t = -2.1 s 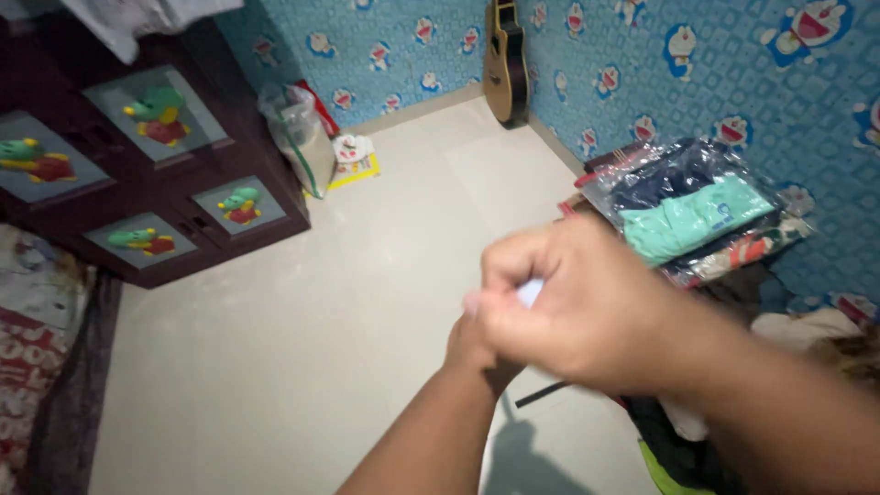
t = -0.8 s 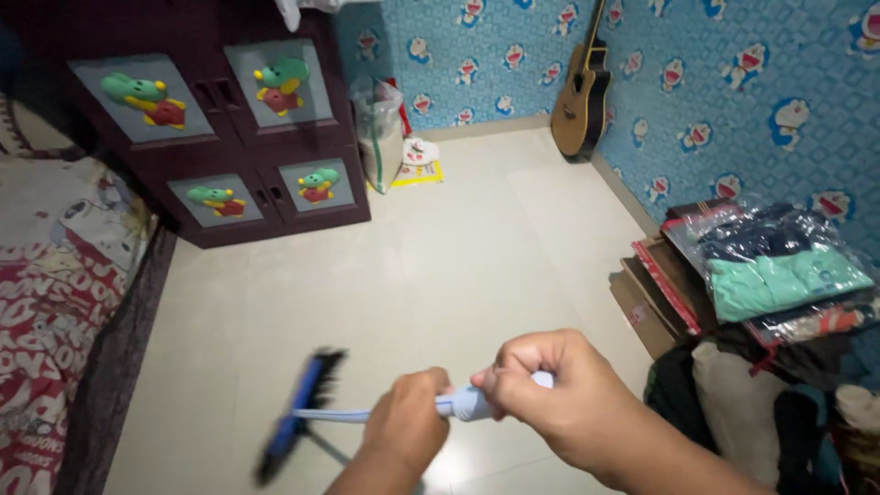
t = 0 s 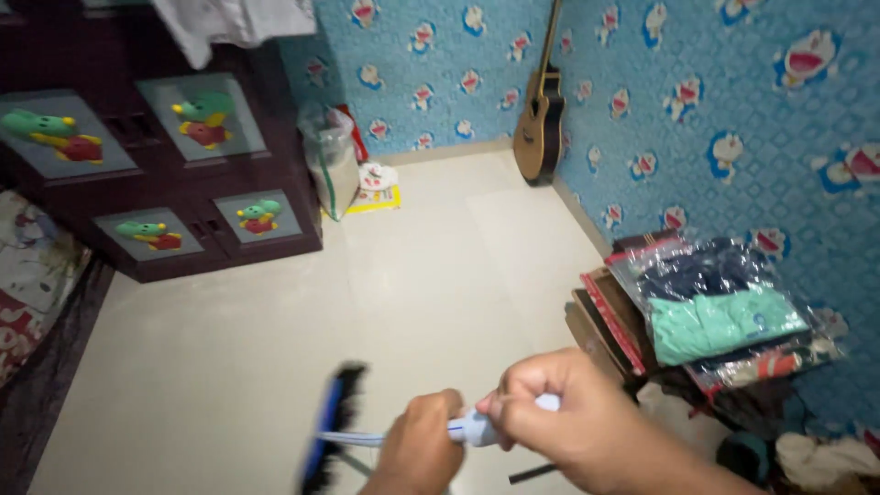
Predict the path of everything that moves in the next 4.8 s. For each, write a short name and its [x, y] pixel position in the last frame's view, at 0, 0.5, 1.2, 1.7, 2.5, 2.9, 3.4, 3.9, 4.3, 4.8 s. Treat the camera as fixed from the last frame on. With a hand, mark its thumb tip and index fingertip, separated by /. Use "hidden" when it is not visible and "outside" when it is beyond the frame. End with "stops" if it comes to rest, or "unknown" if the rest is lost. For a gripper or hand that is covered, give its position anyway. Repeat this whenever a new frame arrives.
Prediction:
blue broom with black bristles: [459, 430] [651, 269] [581, 331] [628, 306] [576, 231] [504, 302] [522, 227] [465, 274] [579, 167] [534, 234]
left hand: [451, 425]/[454, 423] [632, 292]/[643, 277] [562, 336]/[562, 331] [634, 315]/[636, 300] [593, 237]/[589, 234] [501, 312]/[500, 310] [545, 226]/[536, 235] [456, 281]/[460, 278] [577, 185]/[578, 175] [519, 254]/[523, 249]
right hand: [497, 407]/[531, 440] [748, 176]/[807, 201] [675, 306]/[657, 319] [650, 307]/[679, 337] [587, 223]/[628, 238] [541, 269]/[566, 293] [529, 204]/[556, 216] [520, 238]/[538, 265] [592, 159]/[598, 163] [577, 208]/[599, 221]

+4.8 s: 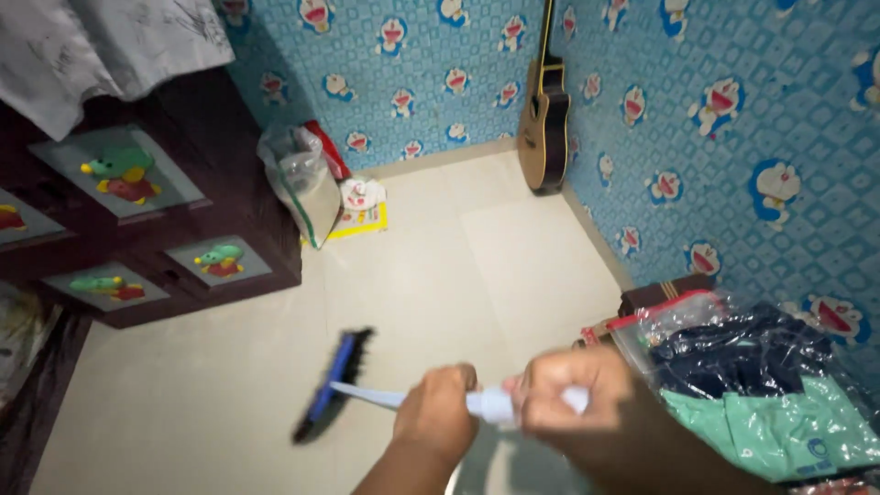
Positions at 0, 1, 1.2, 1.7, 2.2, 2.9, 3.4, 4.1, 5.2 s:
blue broom with black bristles: [476, 403] [488, 341] [526, 263] [495, 351] [475, 258] [326, 354] [262, 353] [364, 204] [421, 121]
left hand: [468, 404]/[474, 392] [472, 345]/[475, 337] [527, 258]/[522, 255] [502, 348]/[491, 342] [482, 252]/[484, 240] [335, 347]/[339, 346] [318, 337]/[315, 342] [389, 210]/[396, 211] [435, 139]/[430, 152]
right hand: [525, 408]/[557, 435] [561, 333]/[565, 357] [613, 215]/[632, 239] [521, 351]/[569, 369] [539, 183]/[583, 197] [365, 342]/[375, 349] [218, 374]/[264, 375] [347, 156]/[372, 166] [351, 30]/[393, 37]

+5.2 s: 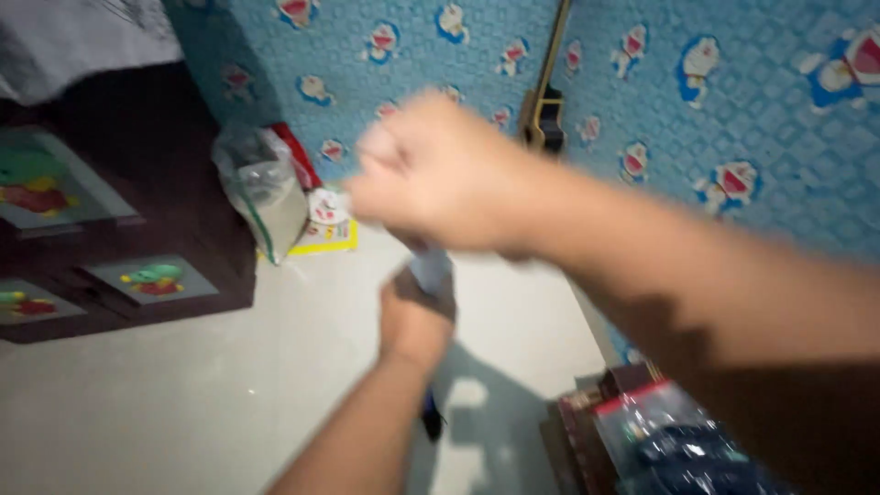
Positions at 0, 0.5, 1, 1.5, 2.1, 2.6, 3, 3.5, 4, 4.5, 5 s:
blue broom with black bristles: [432, 275] [428, 399] [520, 283] [447, 376] [515, 315] [452, 318] [400, 273] [379, 296] [440, 267] [549, 210] [577, 223]
left hand: [443, 269]/[434, 278] [420, 397]/[425, 389] [529, 278]/[546, 231] [437, 379]/[441, 369] [549, 319]/[539, 315] [447, 316]/[446, 311] [448, 281]/[442, 282] [389, 299]/[388, 298] [475, 280]/[471, 280] [541, 219]/[537, 224] [573, 238]/[574, 240]
right hand: [357, 202]/[414, 217] [474, 406]/[478, 414] [536, 252]/[566, 276] [502, 368]/[505, 385] [534, 334]/[562, 359] [516, 292]/[518, 313] [383, 283]/[428, 295] [407, 282]/[420, 295] [435, 273]/[470, 290] [632, 152]/[655, 170] [601, 179]/[638, 197]

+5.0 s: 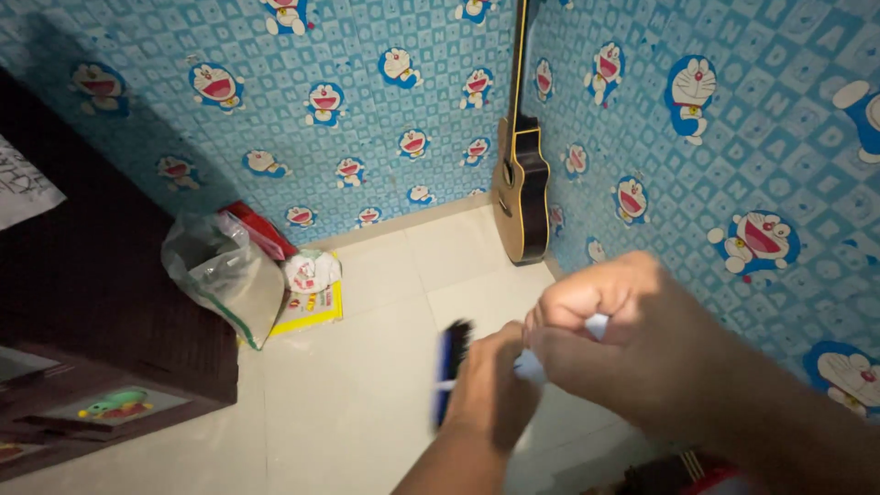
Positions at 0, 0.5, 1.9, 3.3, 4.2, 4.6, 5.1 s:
blue broom with black bristles: [525, 366] [572, 282] [371, 352] [345, 296] [431, 204] [431, 153] [404, 187]
left hand: [530, 354]/[533, 353] [571, 264]/[564, 279] [396, 351]/[390, 339] [348, 291]/[351, 295] [436, 213]/[438, 208] [462, 169]/[460, 170] [411, 192]/[410, 195]
right hand: [538, 348]/[595, 374] [587, 298]/[602, 311] [362, 354]/[386, 368] [384, 248]/[393, 266] [452, 150]/[466, 166] [400, 145]/[410, 153] [431, 135]/[460, 134]

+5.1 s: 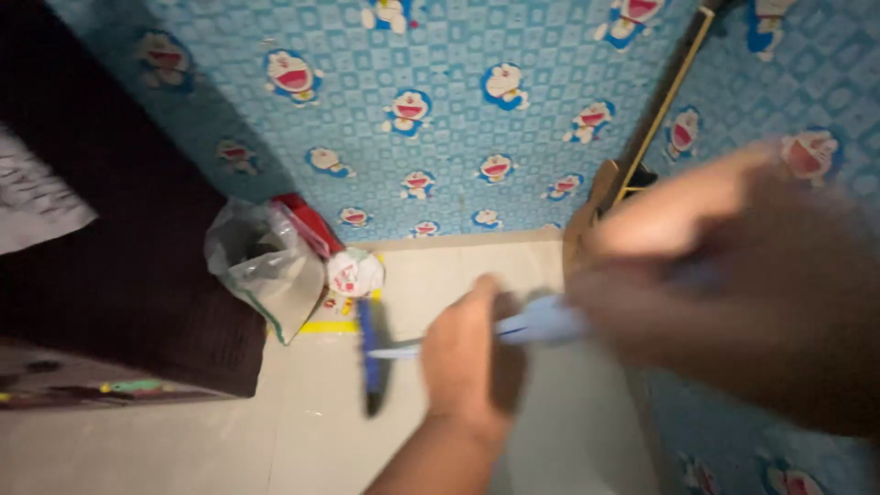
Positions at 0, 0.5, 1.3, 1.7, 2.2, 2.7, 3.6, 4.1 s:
blue broom with black bristles: [512, 329] [412, 394] [297, 465] outside outside outside outside outside
left hand: [509, 311]/[506, 312] [458, 389]/[447, 372] [405, 470]/[419, 452] outside/[292, 477] outside outside outside outside
right hand: [593, 304]/[643, 322] [402, 430]/[463, 440] outside outside outside outside outside outside

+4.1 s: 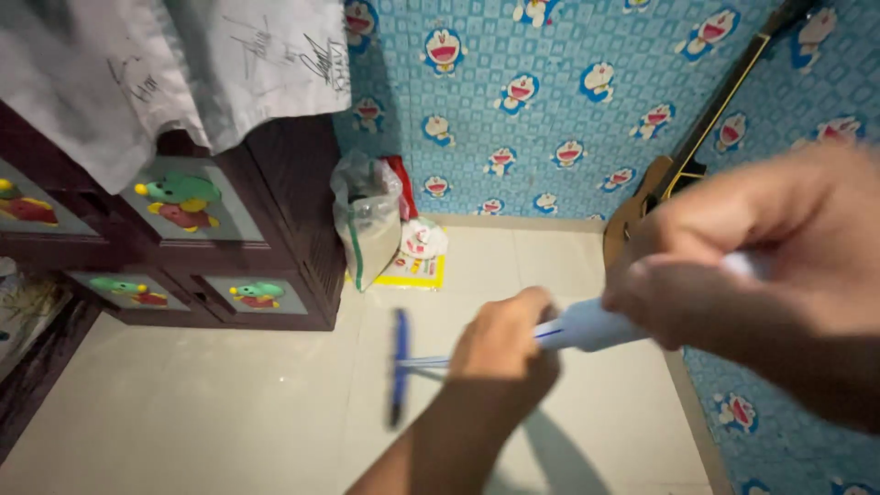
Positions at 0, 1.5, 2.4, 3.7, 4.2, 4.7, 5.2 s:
blue broom with black bristles: [550, 334] [768, 431] outside outside outside outside outside
left hand: [546, 330]/[545, 332] [835, 490]/[825, 474] [871, 466]/[870, 441] outside outside/[351, 478] outside outside
right hand: [643, 299]/[693, 323] outside outside outside outside outside outside

